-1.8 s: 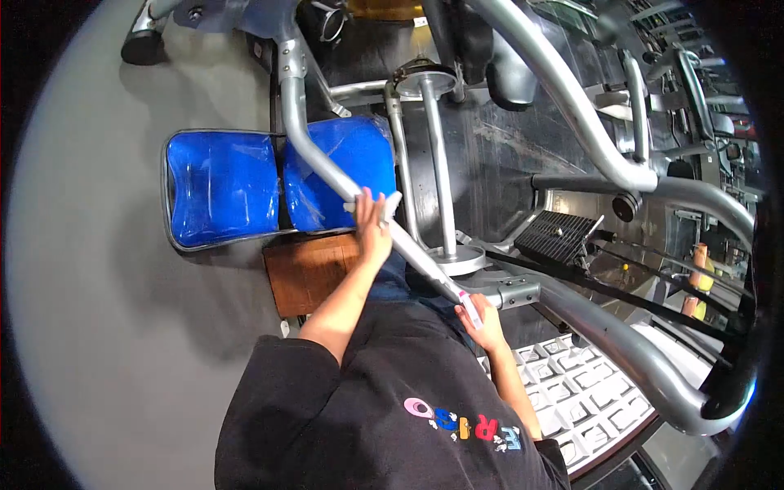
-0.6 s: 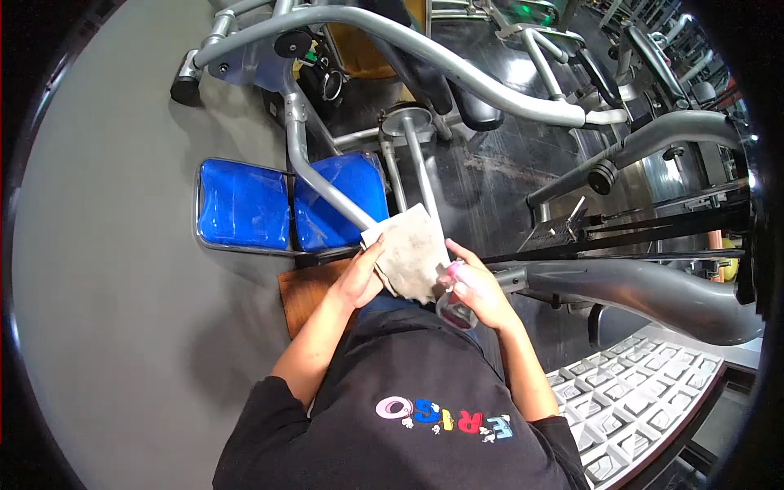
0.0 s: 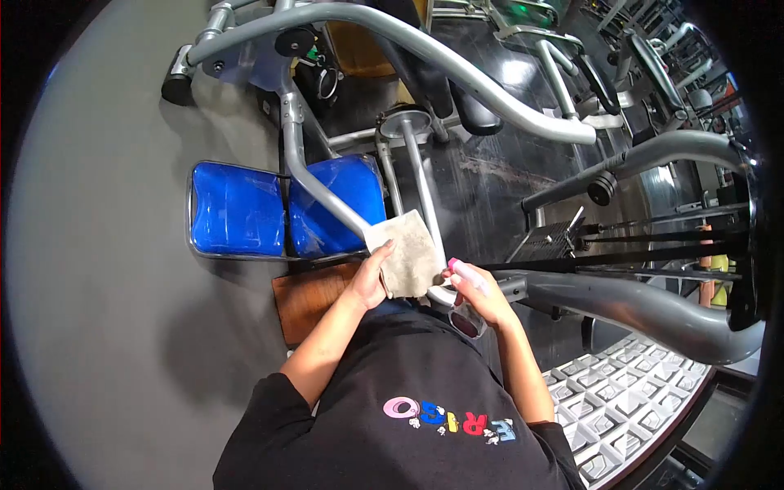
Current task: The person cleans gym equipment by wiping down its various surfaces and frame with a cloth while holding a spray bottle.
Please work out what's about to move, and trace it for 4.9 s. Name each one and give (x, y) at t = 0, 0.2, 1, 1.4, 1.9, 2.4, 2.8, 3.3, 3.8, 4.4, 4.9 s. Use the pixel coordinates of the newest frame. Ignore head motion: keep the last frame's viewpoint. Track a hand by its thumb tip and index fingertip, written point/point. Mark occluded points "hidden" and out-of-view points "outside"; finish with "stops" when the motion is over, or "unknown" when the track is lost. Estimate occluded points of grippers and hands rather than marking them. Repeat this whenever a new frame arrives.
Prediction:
beige cleaning cloth: (405, 254) (383, 242) (314, 230) (315, 234) (293, 159) (312, 189) (317, 180) (369, 209) (391, 234) (304, 199) (299, 202)
spray bottle with pink nozzle: (467, 292) (453, 275) (352, 201) (341, 201) (363, 219) (382, 233) (389, 236) (376, 227) (376, 228) (360, 206) (315, 146)
left hand: (389, 242)/(409, 238) (370, 230)/(387, 228) (300, 222)/(314, 222) (303, 225)/(318, 226) (299, 162)/(292, 156) (336, 203)/(340, 195) (338, 197)/(336, 198) (364, 216)/(364, 215) (406, 250)/(408, 250) (305, 186)/(317, 188) (294, 186)/(307, 194)
right hand: (452, 278)/(446, 270) (437, 266)/(437, 265) (340, 200)/(355, 204) (332, 201)/(346, 203) (350, 222)/(361, 220) (368, 236)/(381, 235) (378, 239)/(385, 237) (368, 235)/(371, 228) (369, 236)/(368, 227) (349, 210)/(357, 208) (306, 150)/(315, 153)

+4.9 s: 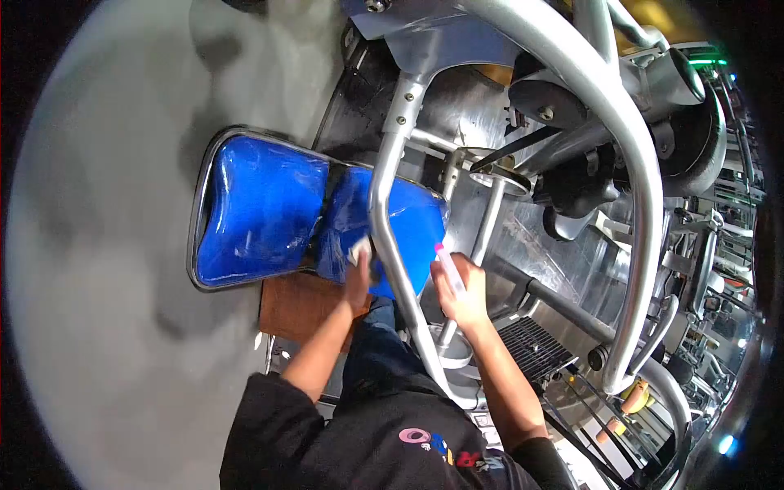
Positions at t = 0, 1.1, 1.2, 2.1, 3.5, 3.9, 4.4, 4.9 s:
beige cleaning cloth: (359, 252) (377, 206) (389, 199) (399, 227) (411, 107) (378, 108) (463, 123) (410, 254)
spray bottle with pink nozzle: (450, 272) (468, 356) (476, 359) (485, 374) (459, 207) (469, 230) (490, 284) (481, 327)
left hand: (365, 237)/(370, 238) (409, 240)/(403, 230) (411, 238)/(402, 233) (413, 273)/(405, 271) (417, 115)/(408, 91) (419, 103)/(405, 84) (460, 131)/(456, 130) (421, 255)/(410, 246)
right hand: (435, 271)/(443, 279) (457, 357)/(462, 353) (466, 358)/(471, 356) (474, 372)/(477, 371) (445, 192)/(450, 200) (456, 217)/(459, 226) (477, 280)/(476, 281) (471, 323)/(473, 320)

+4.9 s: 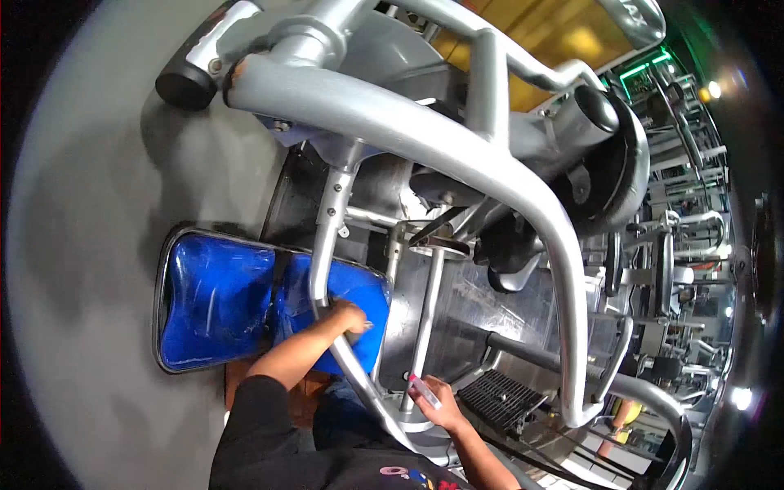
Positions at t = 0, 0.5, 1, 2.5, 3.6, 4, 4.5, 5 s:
beige cleaning cloth: (355, 333) (370, 328) (347, 327) (406, 473) outside outside outside outside
spray bottle with pink nozzle: (425, 393) (449, 418) (460, 452) outside outside outside outside outside
left hand: (366, 333)/(355, 325) (362, 315)/(363, 313) (367, 363)/(363, 358) (412, 467)/(410, 463) outside outside outside outside
right hand: (413, 391)/(416, 388) (436, 417)/(439, 416) (449, 451)/(455, 452) outside outside outside outside outside

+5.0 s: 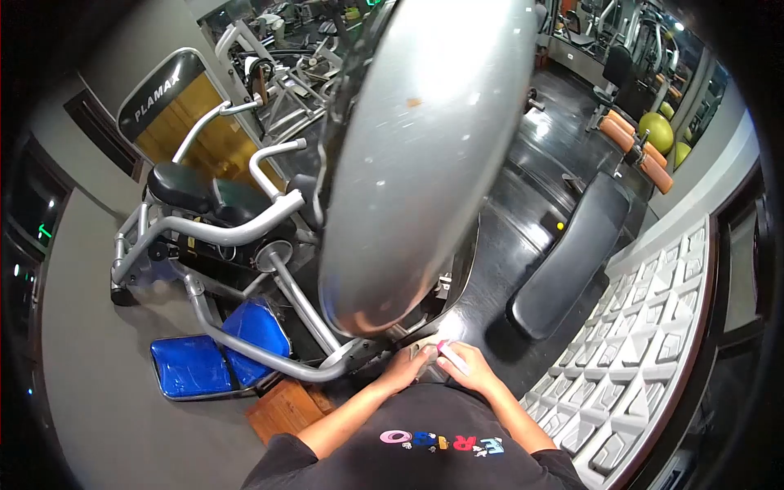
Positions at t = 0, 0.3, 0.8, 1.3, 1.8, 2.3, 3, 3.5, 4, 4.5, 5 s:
beige cleaning cloth: (429, 343) (470, 327) (471, 309) (471, 297) (491, 239) (483, 253) (496, 208) (527, 145) (504, 135) (483, 128) (493, 138)
spray bottle with pink nozzle: (453, 359) (498, 327) (492, 311) (497, 298) (504, 214) (506, 224) (505, 187) (514, 128) (507, 128) (495, 116) (493, 102)
left hand: (430, 349)/(436, 344) (473, 323)/(477, 317) (471, 304)/(474, 299) (470, 290)/(473, 286) (488, 234)/(485, 239) (478, 249)/(474, 252) (474, 197)/(482, 203) (531, 141)/(525, 151) (494, 127)/(498, 139) (473, 123)/(476, 130) (486, 136)/(485, 142)
right hand: (440, 361)/(446, 356) (486, 331)/(487, 328) (484, 317)/(486, 315) (488, 301)/(487, 300) (497, 216)/(487, 210) (501, 226)/(495, 225) (505, 190)/(500, 191) (513, 130)/(513, 132) (504, 129)/(504, 131) (493, 118)/(494, 120) (495, 104)/(495, 105)

